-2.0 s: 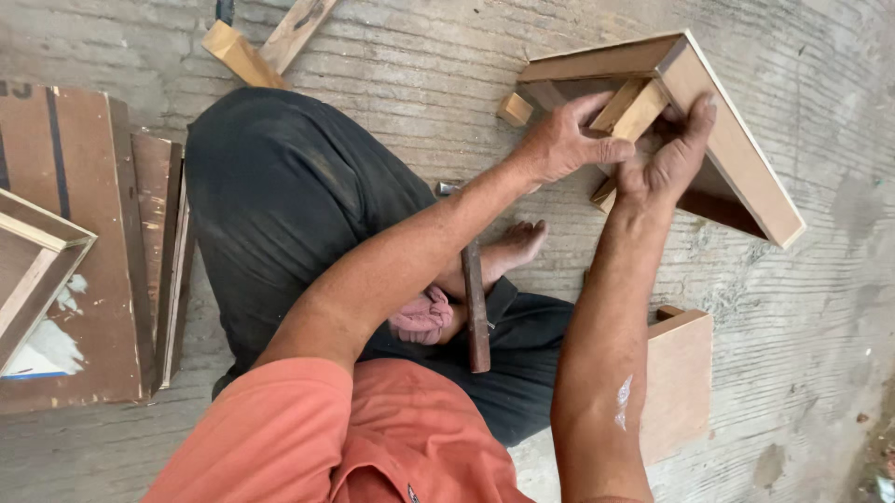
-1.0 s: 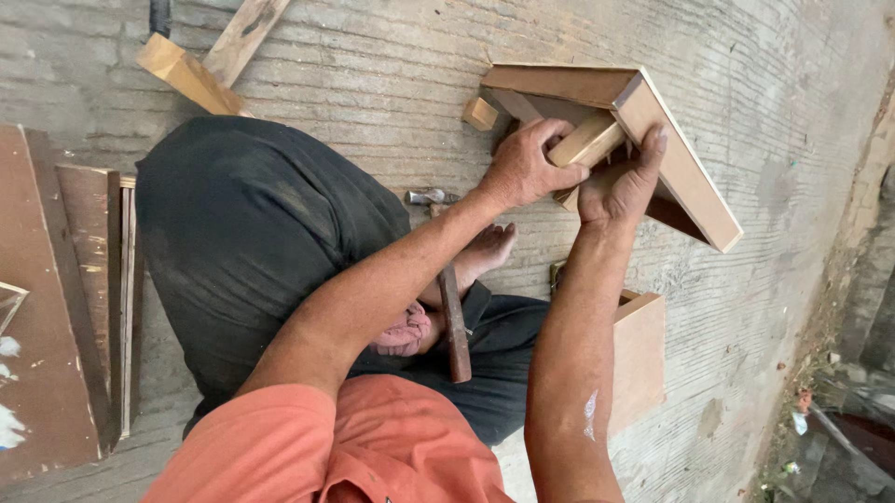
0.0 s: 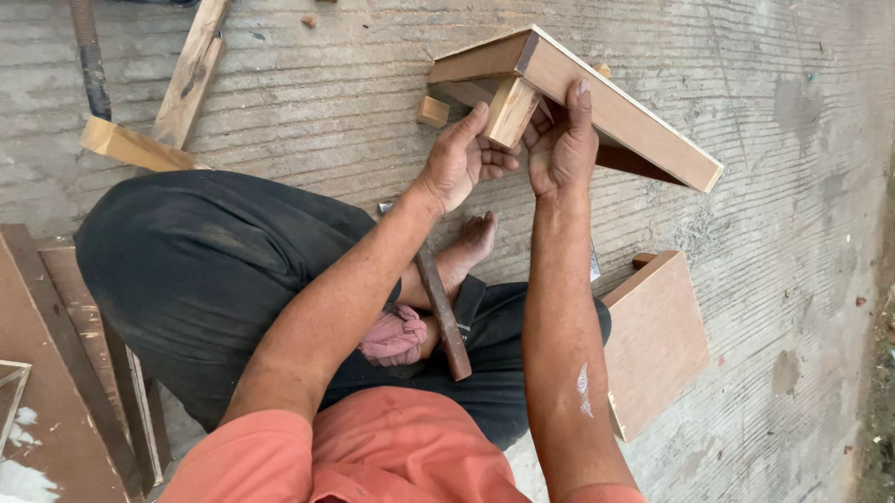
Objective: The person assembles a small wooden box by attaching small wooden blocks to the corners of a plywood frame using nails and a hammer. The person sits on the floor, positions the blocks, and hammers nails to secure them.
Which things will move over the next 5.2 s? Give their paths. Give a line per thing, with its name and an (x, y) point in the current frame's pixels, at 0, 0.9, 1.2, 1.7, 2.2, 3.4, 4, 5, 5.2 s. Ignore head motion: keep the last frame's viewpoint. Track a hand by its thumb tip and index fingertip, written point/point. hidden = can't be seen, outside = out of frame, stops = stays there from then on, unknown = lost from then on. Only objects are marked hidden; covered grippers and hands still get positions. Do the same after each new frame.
plywood box frame with printed panel: (587, 109) (585, 103) (580, 102) (576, 103) (566, 119) (533, 176) (535, 117) (523, 135) (530, 117)
short pale wooden leg block: (510, 113) (521, 108) (519, 108) (515, 106) (495, 132) (410, 230) hidden hidden hidden
left hand: (480, 102)/(513, 126) (524, 137)/(500, 97) (521, 135)/(511, 101) (523, 128)/(507, 97) (469, 78)/(482, 102) (428, 173)/(410, 135) (505, 159)/(467, 113) (517, 178)/(475, 123) (515, 180)/(480, 127)
right hand: (586, 86)/(555, 78) (593, 80)/(559, 65) (594, 84)/(562, 67) (597, 81)/(562, 60) (570, 110)/(546, 87) (459, 217)/(450, 194) (509, 159)/(490, 151) (521, 170)/(499, 166) (527, 170)/(507, 167)

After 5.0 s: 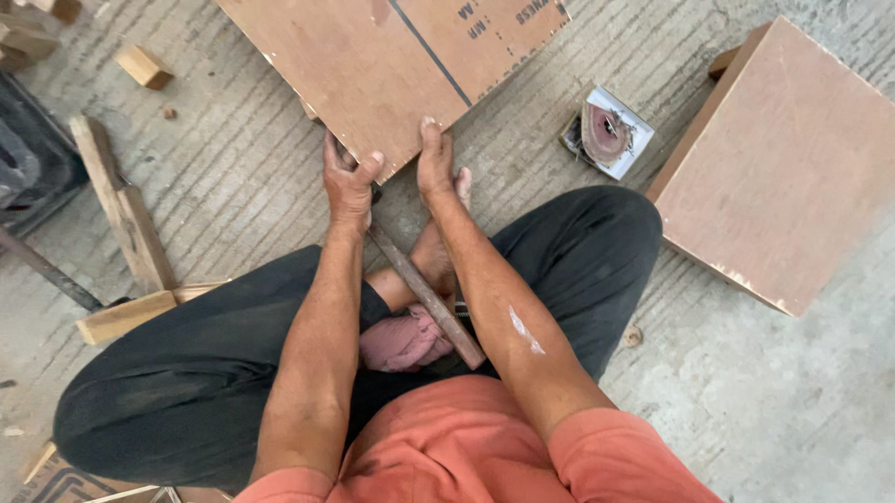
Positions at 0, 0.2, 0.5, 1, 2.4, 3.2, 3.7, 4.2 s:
plywood box frame with printed panel: (392, 56) (385, 31) (382, 35) (390, 43) (386, 54) (378, 60) (366, 57) (363, 54)
small metal nail: hidden hidden hidden hidden (621, 129) (511, 130) (383, 149) (381, 146)
right hand: (424, 94)/(417, 98) (427, 92)/(425, 92) (444, 126)/(473, 109) (609, 134)/(618, 129) (618, 126)/(623, 124) (517, 133)/(512, 120) (377, 141)/(375, 125) (377, 145)/(377, 131)

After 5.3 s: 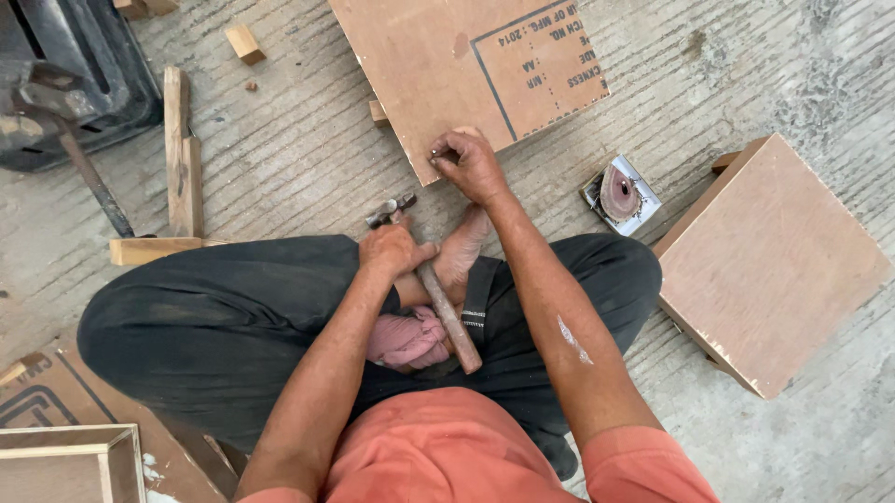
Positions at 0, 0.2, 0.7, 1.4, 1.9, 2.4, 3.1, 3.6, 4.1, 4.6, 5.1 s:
plywood box frame with printed panel: (466, 67) (466, 67) (466, 67) (466, 67) (471, 48) (466, 53) (469, 50) (470, 50) (477, 51) stops
wooden-handled hammer: (429, 284) (405, 286) (385, 262) (394, 241) (394, 239) (394, 234) (395, 230) (397, 243) (396, 224) (377, 221) (372, 195)
left hand: (443, 248)/(410, 213) (425, 239)/(406, 205) (394, 231)/(397, 210) (412, 201)/(402, 167) (416, 201)/(406, 169) (418, 202)/(405, 169) (416, 204)/(406, 169) (402, 257)/(401, 236) (385, 257)/(396, 237) (369, 257)/(381, 253) (371, 260)/(378, 254)
right hand: (432, 159)/(434, 150) (432, 160)/(433, 151) (432, 159)/(425, 136) (435, 156)/(432, 132) (442, 158)/(500, 118) (487, 135)/(525, 151) (453, 136)/(480, 119) (456, 141)/(478, 127) (456, 139)/(478, 123) stops

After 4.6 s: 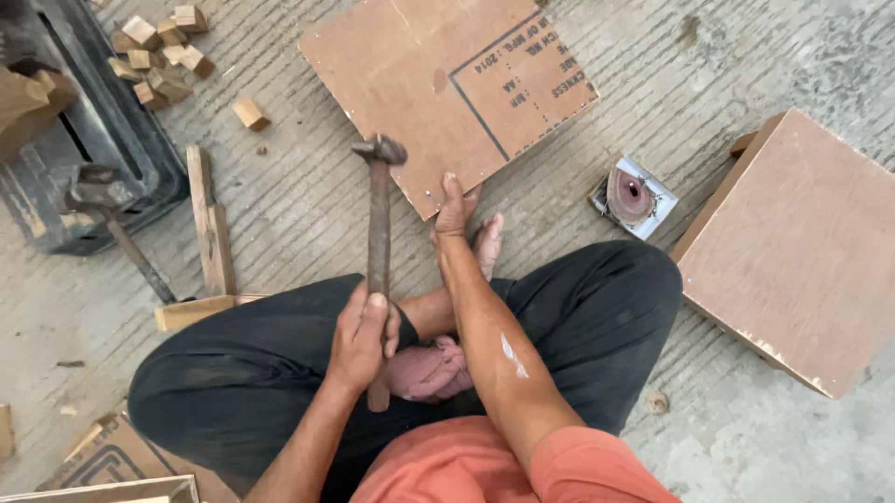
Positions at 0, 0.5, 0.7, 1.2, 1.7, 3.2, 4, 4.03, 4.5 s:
plywood box frame with printed panel: (447, 91) (447, 93) (447, 89) (450, 89) (450, 84) (452, 102) (383, 111) (384, 110) (414, 118)
short pale wooden leg block: hidden hidden hidden hidden hidden (460, 199) (357, 212) (355, 210) (392, 212)
wooden-handled hammer: (379, 263) (368, 241) (330, 312) (403, 270) (391, 287) (394, 296) (436, 299) stops
left hand: (376, 298)/(390, 291) (374, 302)/(384, 294) (380, 344)/(382, 305) (398, 310)/(398, 301) (395, 296)/(398, 302) (417, 321)/(396, 287) (365, 227)/(374, 207) (362, 226)/(371, 206) (406, 230)/(389, 207)
right hand: (452, 165)/(474, 145) (451, 165)/(473, 145) (450, 169)/(473, 149) (451, 168)/(473, 147) (452, 169)/(473, 151) (451, 124)/(444, 115) (346, 139)/(354, 132) (342, 138)/(351, 131) (381, 157)/(387, 130)

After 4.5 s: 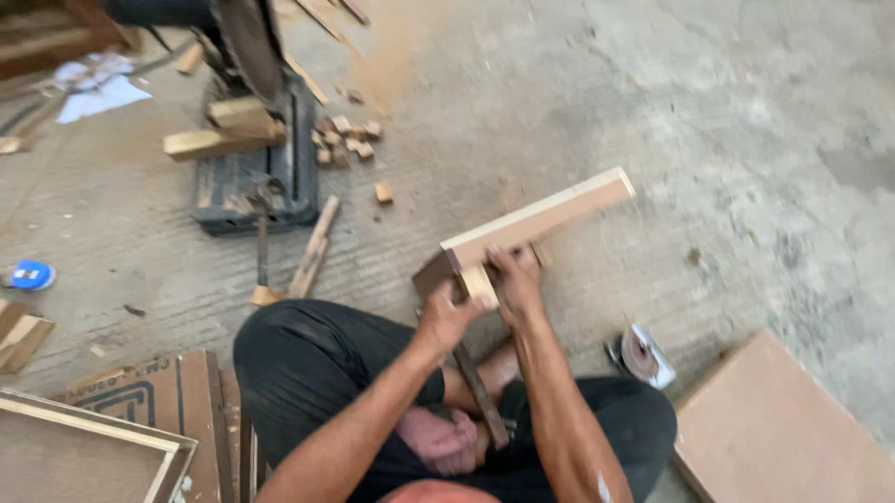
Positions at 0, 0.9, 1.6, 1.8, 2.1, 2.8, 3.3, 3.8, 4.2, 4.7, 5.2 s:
plywood box frame with printed panel: (524, 231) (626, 241) (620, 259) (601, 253) (588, 260) (585, 259) (578, 268) (571, 268) (578, 270) stops
short pale wooden leg block: (478, 285) (544, 304) (539, 291) (520, 291) (513, 295) (512, 265) (496, 270) (492, 272) (491, 276) (494, 278) (502, 276)
small metal nail: hidden hidden hidden hidden hidden hidden hidden hidden hidden (669, 359) (617, 329)
left hand: (487, 299)/(474, 283) (551, 319)/(551, 300) (543, 305)/(538, 293) (525, 309)/(519, 290) (518, 310)/(513, 287) (505, 276)/(499, 262) (493, 279)/(480, 255) (487, 283)/(479, 259) (488, 287)/(476, 263) (491, 289)/(482, 265) (498, 287)/(483, 262)
right hand: (491, 246)/(498, 234) (559, 263)/(571, 245) (565, 258)/(580, 248) (547, 259)/(565, 243) (543, 267)/(561, 248) (545, 246)/(542, 240) (546, 356)/(551, 344) (678, 375)/(678, 367) (667, 372)/(672, 364) (682, 351)/(697, 339) (621, 329)/(626, 314)

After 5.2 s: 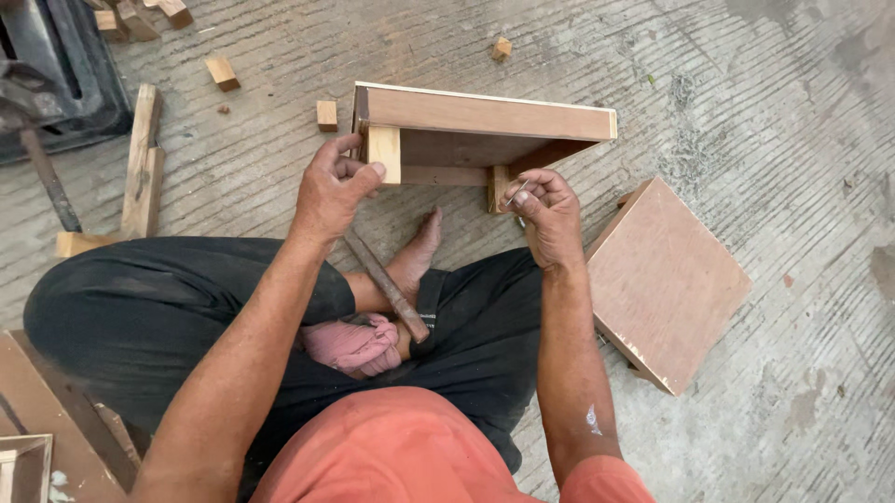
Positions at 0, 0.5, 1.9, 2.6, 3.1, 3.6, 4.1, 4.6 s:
plywood box frame with printed panel: (475, 133) (477, 136) (469, 142) (458, 144) (489, 133) (471, 124) (479, 132) (476, 124)
short pale wooden leg block: (383, 154) (381, 156) (359, 154) (355, 154) (387, 159) (384, 161) (374, 156) (372, 149)
yellowish wooden batten: (87, 243) (87, 243) (87, 243) (87, 243) (87, 243) (111, 228) (135, 213) (262, 237)
small metal nail: (516, 196) (469, 199) (366, 128) (363, 127) (379, 117) (396, 106) (415, 93) (412, 87)
left hand: (379, 168)/(358, 139) (376, 170)/(360, 144) (355, 166)/(347, 142) (350, 166)/(344, 142) (377, 175)/(360, 144) (137, 238)/(121, 203) (152, 232)/(135, 203) (151, 237)/(134, 191)
right hand: (520, 196)/(525, 178) (470, 198)/(472, 185) (375, 143)/(369, 139) (375, 142)/(369, 137) (427, 104)/(431, 102) (442, 107)/(443, 105) (425, 99)/(432, 97) (422, 94)/(428, 92)

